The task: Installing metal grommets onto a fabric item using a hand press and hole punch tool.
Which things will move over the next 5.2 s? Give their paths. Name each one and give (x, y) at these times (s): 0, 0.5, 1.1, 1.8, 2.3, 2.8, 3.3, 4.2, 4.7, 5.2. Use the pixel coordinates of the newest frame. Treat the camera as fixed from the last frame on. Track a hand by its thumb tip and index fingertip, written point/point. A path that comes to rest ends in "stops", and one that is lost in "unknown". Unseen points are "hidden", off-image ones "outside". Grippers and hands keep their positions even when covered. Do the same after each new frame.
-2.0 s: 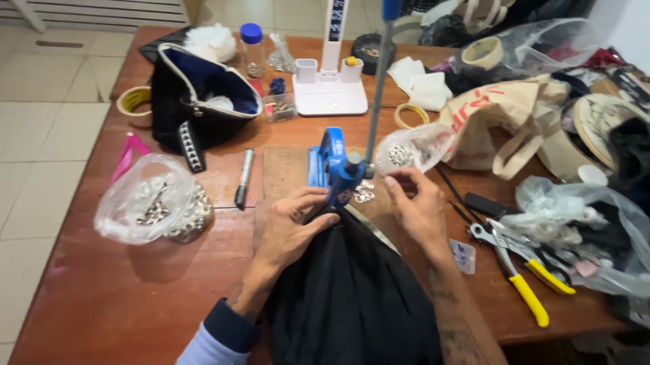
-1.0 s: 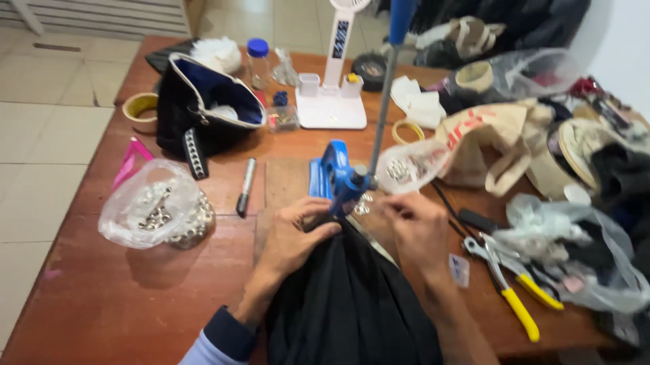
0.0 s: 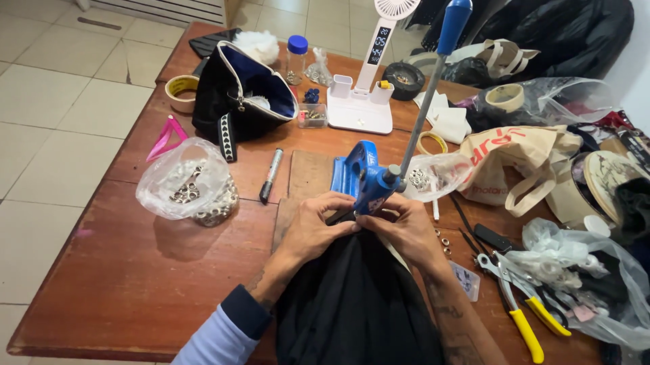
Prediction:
black fabric item with pale edge trim: (353, 302) (359, 301) (365, 301) (333, 272) (353, 285) (334, 262) (371, 304) (356, 297) (365, 346) (355, 342)
hand press lever with blue grip: (432, 86) (432, 86) (538, 63) (431, 248) (406, 295) (419, 245) (458, 88) (445, 109) stops
small metal washer ring: (359, 220) (363, 213) hidden hidden hidden hidden (366, 218) (356, 216) (353, 260) (350, 314)
left hand: (360, 230)/(360, 209) (366, 223)/(362, 175) (603, 69)/(599, 65) outside (401, 334)/(405, 342) outside outside/(497, 11) (331, 204)/(330, 209) (306, 293)/(312, 280) (272, 314)/(285, 327)
right hand: (356, 223)/(358, 209) (362, 224)/(369, 210) (364, 222)/(365, 211) (371, 228)/(378, 218) (373, 231)/(380, 213) (369, 224)/(380, 213) (378, 227)/(377, 208) (384, 207)/(382, 209) (404, 297)/(409, 288) (428, 315)/(426, 324)

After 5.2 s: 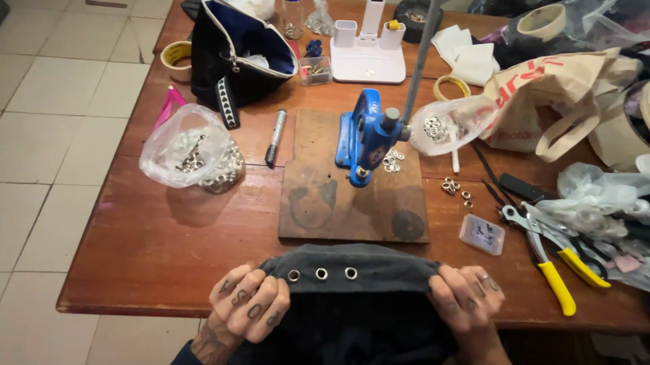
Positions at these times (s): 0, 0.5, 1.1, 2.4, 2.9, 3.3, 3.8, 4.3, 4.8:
black fabric item with pale edge trim: (357, 299) (360, 302) (365, 308) (370, 274) (366, 280) (359, 289) (355, 293) (352, 286) (359, 265)
small metal washer ring: (351, 273) (354, 276) hidden (316, 239) (316, 239) (316, 239) hidden hidden hidden
silver metal grommet: (466, 195) (466, 195) (466, 195) (466, 195) (463, 189) (362, 175) (360, 177) (360, 177) hidden
left hand: (271, 276)/(285, 288) (282, 271)/(294, 272) (267, 253)/(265, 251) (289, 243)/(286, 224) (288, 254)/(287, 241) (301, 244)/(300, 227) (310, 233)/(310, 216) (338, 220)/(335, 213) (348, 170)/(345, 170)
right hand: (436, 271)/(433, 279) (440, 270)/(434, 280) (465, 289)/(479, 278) (487, 202)/(495, 186) (466, 190)/(466, 183) (366, 180)/(372, 165) (368, 199)/(379, 181) (372, 216)/(370, 212) (379, 170)/(380, 172)

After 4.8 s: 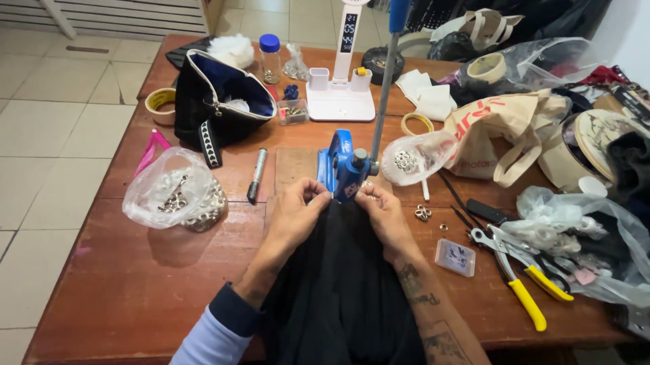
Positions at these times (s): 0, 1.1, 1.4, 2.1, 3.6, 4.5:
black fabric item with pale edge trim: (343, 289) (352, 275) (355, 273) (353, 272) (343, 286) (346, 282)
small metal washer ring: hidden hidden (375, 198) (394, 183) (338, 203) (339, 204)
left hand: (329, 197)/(326, 197) (346, 211)/(342, 193) (347, 211)/(345, 193) (347, 211)/(342, 193) (340, 218)/(342, 195) (334, 215)/(334, 198)
right hand: (358, 196)/(359, 198) (389, 186)/(394, 179) (377, 198)/(396, 190) (393, 192)/(393, 189) (338, 211)/(341, 202) (398, 137)/(385, 108)

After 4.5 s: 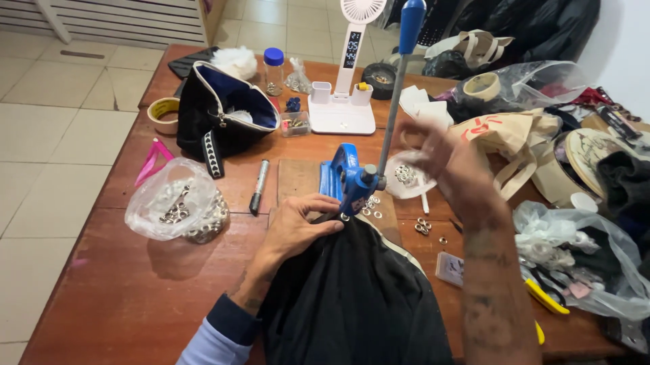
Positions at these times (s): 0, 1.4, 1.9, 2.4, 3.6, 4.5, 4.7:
black fabric item with pale edge trim: (353, 296) (335, 297) (358, 294) (359, 292) (362, 321) (357, 313) (358, 313)
hand press lever with blue grip: (398, 83) (401, 268) (416, 90) (402, 90) stops
small metal washer ring: (345, 217) (345, 217) (345, 217) (348, 212) (324, 264) hidden hidden
silver metal grommet: (443, 240) (443, 240) (443, 240) (443, 240) (443, 240) (450, 237) (439, 223)
left hand: (341, 228)/(341, 211) (338, 225)/(342, 213) (342, 223)/(346, 209) (334, 205)/(334, 202) (315, 261)/(312, 255) (318, 253)/(313, 251) (319, 252)/(314, 250)
right hand: (410, 154)/(395, 125) (374, 316)/(391, 347) outside (368, 208)/(360, 207) (402, 265)/(402, 262) (449, 239)/(453, 229) (443, 228)/(443, 222)

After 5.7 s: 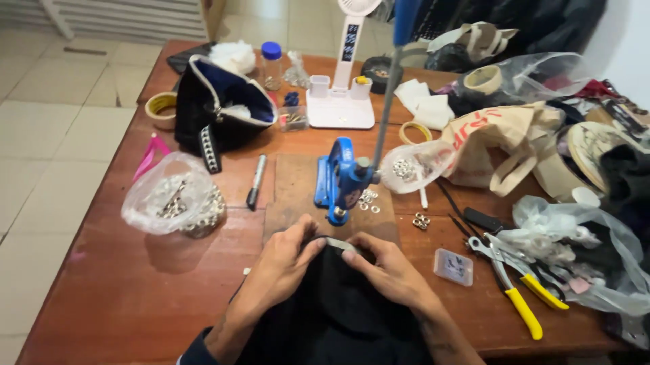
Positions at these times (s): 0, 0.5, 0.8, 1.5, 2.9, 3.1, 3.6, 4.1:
black fabric item with pale edge trim: (333, 309) (337, 293) (336, 293) (333, 296) (352, 288) (352, 289) (331, 294) (334, 296)
small metal washer ring: (375, 209) hidden hidden hidden (380, 211) (394, 215) (342, 214) (339, 215)
left hand: (320, 243)/(316, 237) (328, 203)/(326, 204) (326, 199)/(323, 204) (343, 220)/(345, 204) (345, 220)/(351, 205) (343, 221)/(348, 205) (341, 225)/(343, 208) (341, 226)/(344, 207)
right hand: (350, 253)/(345, 247) (354, 198)/(352, 205) (348, 198)/(349, 206) (347, 203)/(349, 208) (383, 212)/(400, 207) (393, 214)/(401, 212) (348, 215)/(348, 211) (337, 221)/(341, 215)

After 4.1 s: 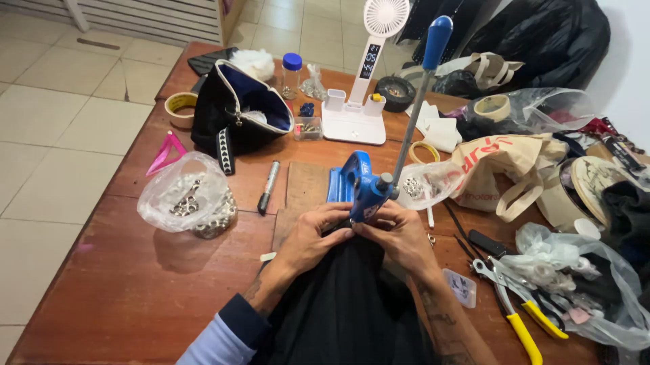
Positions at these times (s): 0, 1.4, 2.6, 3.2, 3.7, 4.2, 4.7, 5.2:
black fabric item with pale edge trim: (345, 306) (346, 305) (341, 285) (350, 296) (353, 300) (345, 309) (369, 352) (346, 350)
hand press lever with blue grip: (418, 101) (418, 101) (412, 267) (453, 180) (425, 106) stops
small metal washer ring: (354, 225) (353, 223) hidden hidden hidden (352, 226) (328, 310) (318, 298)
left hand: (354, 236)/(358, 218) (352, 237)/(357, 215) (350, 235)/(355, 218) (352, 235)/(358, 214) (346, 223)/(340, 192) (342, 210)/(338, 217) (322, 303)/(318, 307) (305, 286)/(303, 292)
right hand: (352, 231)/(356, 225) (432, 166)/(415, 125) (407, 275)/(408, 308) (522, 170)/(482, 210) (412, 170)/(398, 162) (366, 222)/(366, 217) (427, 313)/(431, 313) (413, 305)/(413, 304)

